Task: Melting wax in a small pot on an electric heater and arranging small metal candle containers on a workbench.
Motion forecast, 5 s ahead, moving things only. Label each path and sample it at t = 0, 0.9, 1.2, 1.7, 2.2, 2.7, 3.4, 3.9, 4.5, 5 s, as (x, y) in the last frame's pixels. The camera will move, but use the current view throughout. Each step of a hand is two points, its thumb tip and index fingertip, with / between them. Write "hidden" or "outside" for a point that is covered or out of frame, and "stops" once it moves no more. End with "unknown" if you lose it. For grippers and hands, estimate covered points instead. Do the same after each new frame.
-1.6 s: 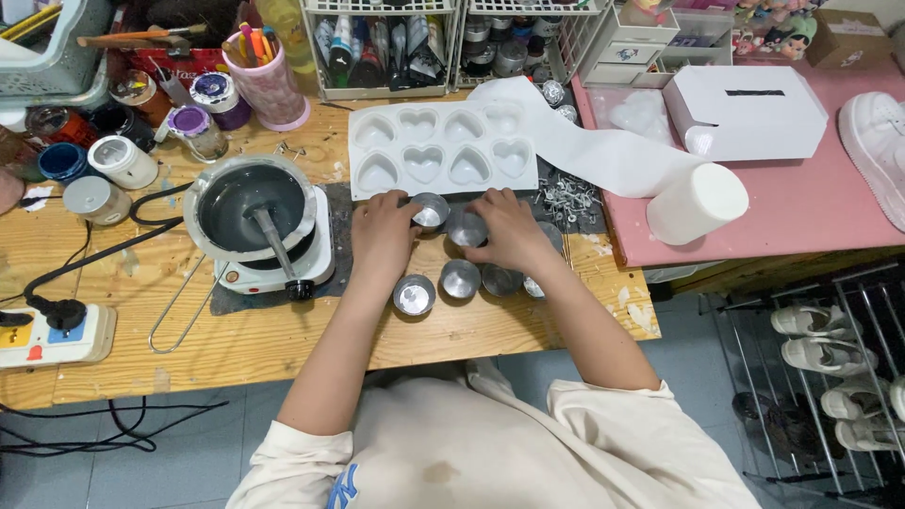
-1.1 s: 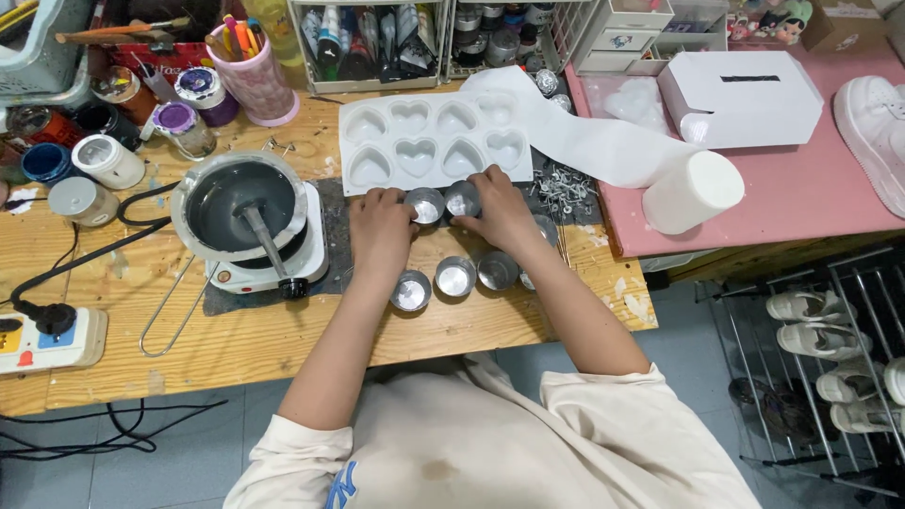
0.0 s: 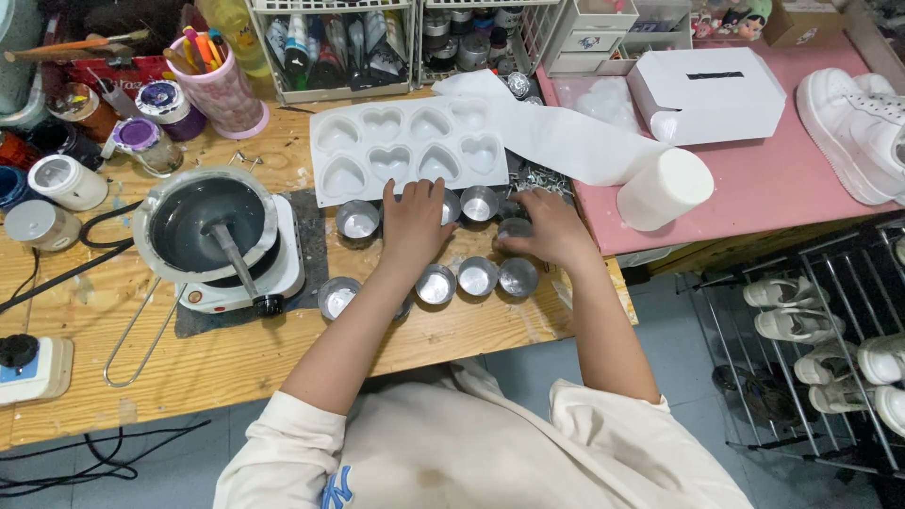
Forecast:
small metal candle cup: (339, 298) (339, 298) (339, 298) (339, 298) (339, 302) (359, 268) (372, 260) (364, 254) (357, 263) (356, 265)
small metal candle cup: (402, 304) hidden hidden hidden (386, 305) (401, 262) (212, 213) (185, 185) (398, 294) (395, 261)
small metal candle cup: (436, 286) (436, 286) (444, 273) (440, 248) stops
small metal candle cup: (478, 276) (478, 276) (482, 267) (477, 241) stops
left hand: (452, 228)/(438, 180) (454, 278)/(437, 224) (448, 296)/(439, 254) (446, 274)/(422, 226) (357, 342)/(342, 315) (369, 296)/(370, 286) (389, 286)/(378, 264) (389, 296)/(364, 262) (370, 291)/(365, 283) (366, 292)/(364, 285)
right hand: (501, 246)/(516, 197) (500, 253)/(523, 206) (472, 294)/(484, 245) (474, 275)/(488, 226) (398, 335)/(399, 322) (415, 289)/(410, 278) (241, 186)/(243, 198) (211, 152)/(229, 161) (419, 312)/(415, 305) (406, 290)/(410, 274)

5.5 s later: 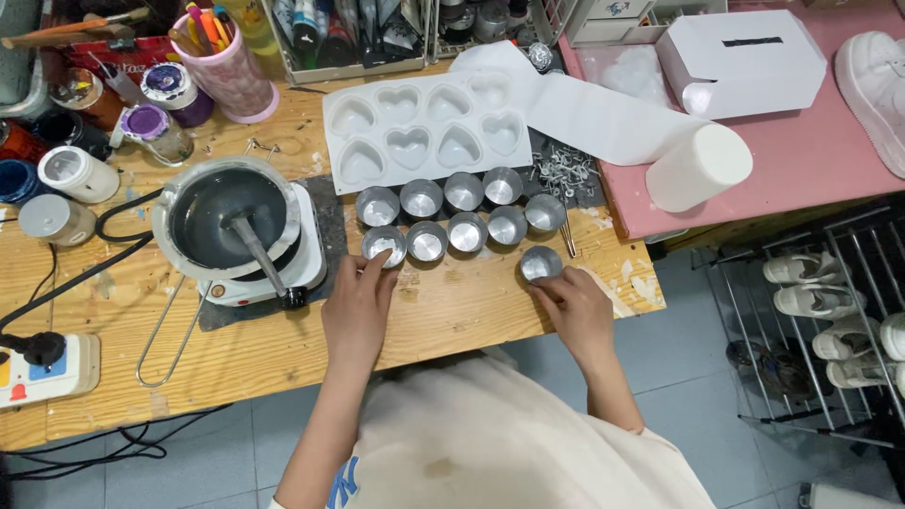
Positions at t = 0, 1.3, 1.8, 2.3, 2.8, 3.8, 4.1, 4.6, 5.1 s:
small metal candle cup: (502, 187) (502, 187) (502, 187) (502, 187) (502, 187) (499, 219) (502, 217) (522, 190) (508, 183)
small metal candle cup: (544, 213) (478, 278) (461, 276) stops
small metal candle cup: (506, 226) (506, 226) (506, 226) (517, 244) (495, 265) stops
small metal candle cup: (540, 264) (425, 281) (430, 282) (418, 285) (405, 287) (408, 286) (410, 285) (413, 282) hidden
left hand: (395, 277)/(387, 255) (427, 310)/(424, 299) (429, 311)/(424, 294) (416, 312)/(410, 304) (407, 316)/(393, 293) (407, 313)/(391, 285) (402, 297)/(391, 275) (420, 271)/(413, 255) (445, 240)/(441, 229)
right hand: (532, 291)/(540, 283) (483, 305)/(491, 295) (511, 276)/(528, 256) (515, 268)/(530, 260) (491, 291)/(510, 260) (511, 247)/(512, 231) (515, 225)/(516, 208) (537, 186)/(542, 175) (521, 173)/(535, 167)

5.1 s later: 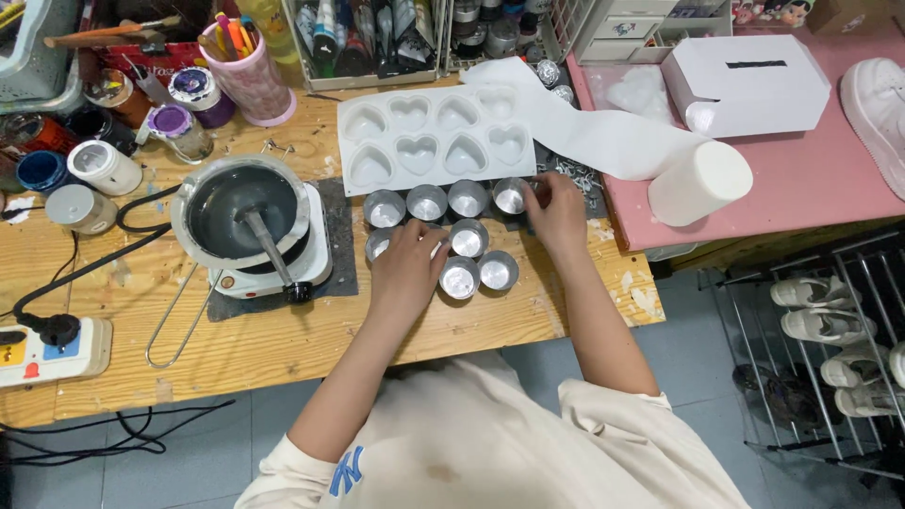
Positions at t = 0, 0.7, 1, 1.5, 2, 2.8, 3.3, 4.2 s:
small metal candle cup: (379, 246) (379, 246) (379, 246) (379, 246) (374, 246) (403, 244) (410, 249) hidden
small metal candle cup: (436, 243) (433, 237) (464, 236) stops
small metal candle cup: (468, 238) (516, 229) stops
small metal candle cup: (496, 270) (496, 270) (496, 270) (516, 271) stops
small metal candle cup: hidden hidden hidden hidden (415, 287) (430, 291) (429, 287) (375, 306)
metal spoon: (269, 245) (269, 245) (269, 245) (269, 245) (269, 245) (269, 245) (269, 245) (228, 206)
left hand: (447, 248)/(444, 238) (445, 260)/(440, 259) (459, 261)/(464, 260) (460, 277)/(446, 264) (424, 252)/(414, 250) (407, 272)/(412, 265) (406, 266)/(401, 242) (166, 337)/(117, 315)
right hand: (524, 187)/(537, 182) (532, 224)/(543, 230) (528, 232)/(549, 232) (527, 262)/(538, 264) (472, 280)/(479, 266) (439, 319)/(443, 309) (431, 319)/(444, 307) (241, 224)/(230, 213)

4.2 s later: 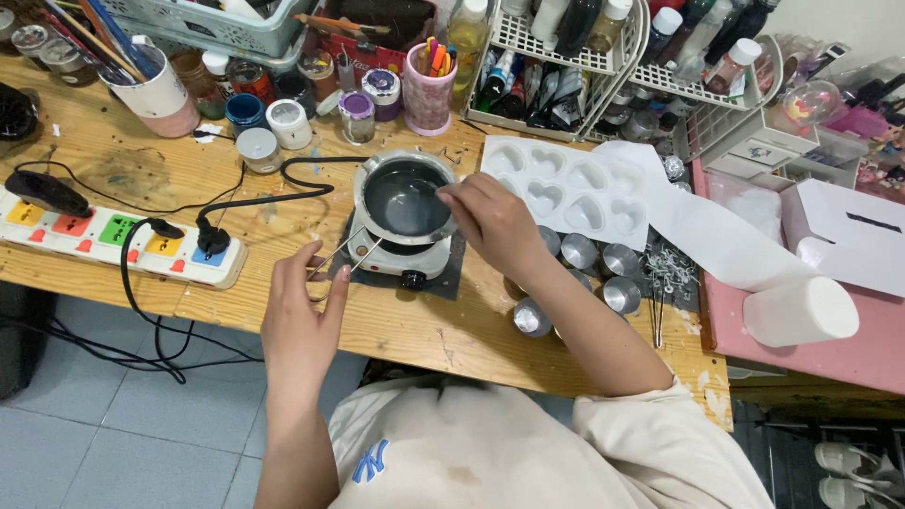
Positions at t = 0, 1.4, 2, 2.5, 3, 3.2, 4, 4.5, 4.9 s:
metal spoon: (428, 187) (421, 162) (445, 182) (447, 205) (473, 203) (474, 203) (437, 179) (443, 186) (453, 196)
left hand: (347, 272)/(318, 241) (369, 271)/(348, 241) stops
right hand: (443, 205)/(441, 193) (434, 165)/(434, 154) (462, 176)/(465, 169) (456, 205)/(466, 195) (481, 216)/(492, 213) (484, 210)/(497, 211) (451, 179)/(455, 175) (462, 179)/(462, 175) (462, 171)/(464, 180)

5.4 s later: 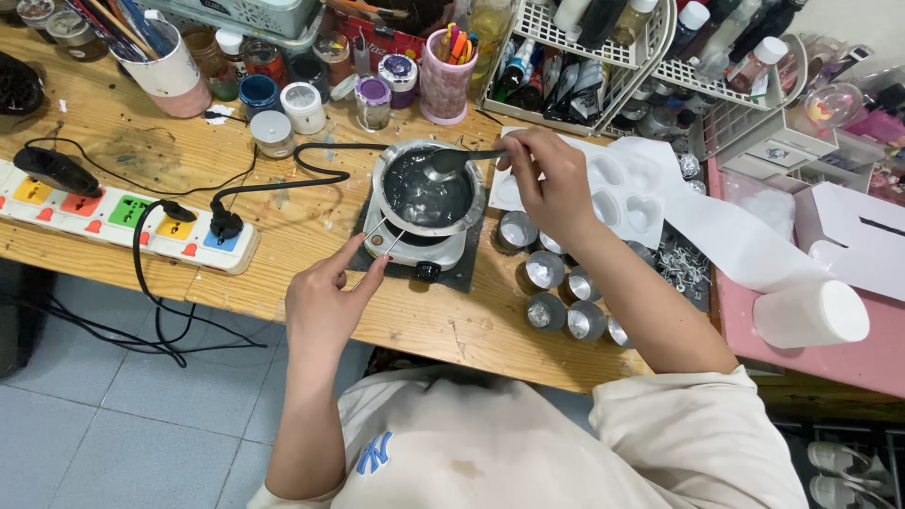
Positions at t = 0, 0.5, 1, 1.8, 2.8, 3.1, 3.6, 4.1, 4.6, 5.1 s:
metal spoon: (465, 157) (464, 185) (462, 179) (459, 196) (454, 170) (445, 171) (444, 174) (446, 171) (441, 167) (451, 181)
right hand: (515, 137)/(506, 139) (492, 156)/(480, 173) (482, 178)/(485, 175) (476, 175)/(474, 176) (468, 158)/(471, 158) (463, 167)/(455, 163) (461, 164)/(454, 160) (458, 165)/(453, 158) (458, 163)/(454, 158) (487, 141)/(476, 156)

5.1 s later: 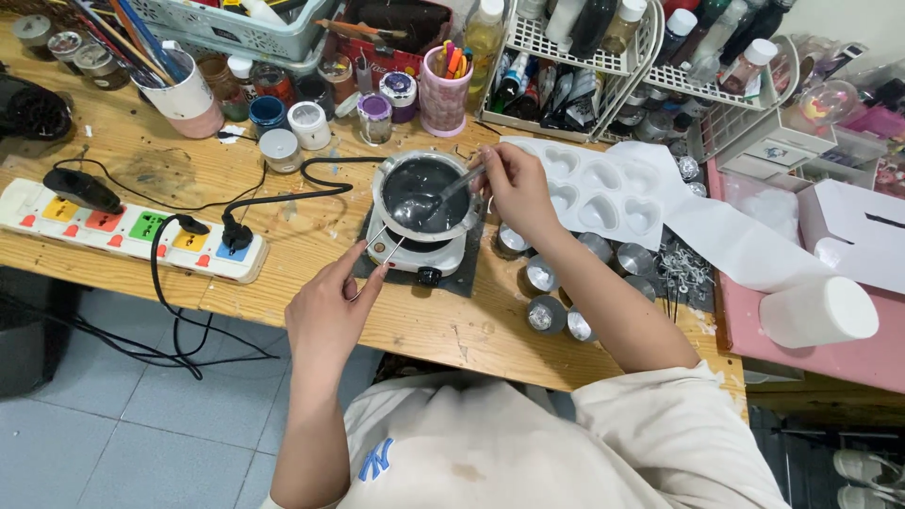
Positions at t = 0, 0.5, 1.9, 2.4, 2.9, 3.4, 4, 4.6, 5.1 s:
metal spoon: (447, 192) (455, 162) (438, 157) (392, 167) (421, 195) (441, 154) (390, 178) (458, 157) (441, 136)
right hand: (480, 152)/(471, 168) (491, 149)/(489, 150) (442, 113)/(456, 118) (367, 116)/(383, 114) (425, 187)/(437, 178) (432, 78)/(451, 85) (359, 135)/(372, 128) (486, 139)/(488, 132) (499, 108)/(489, 113)

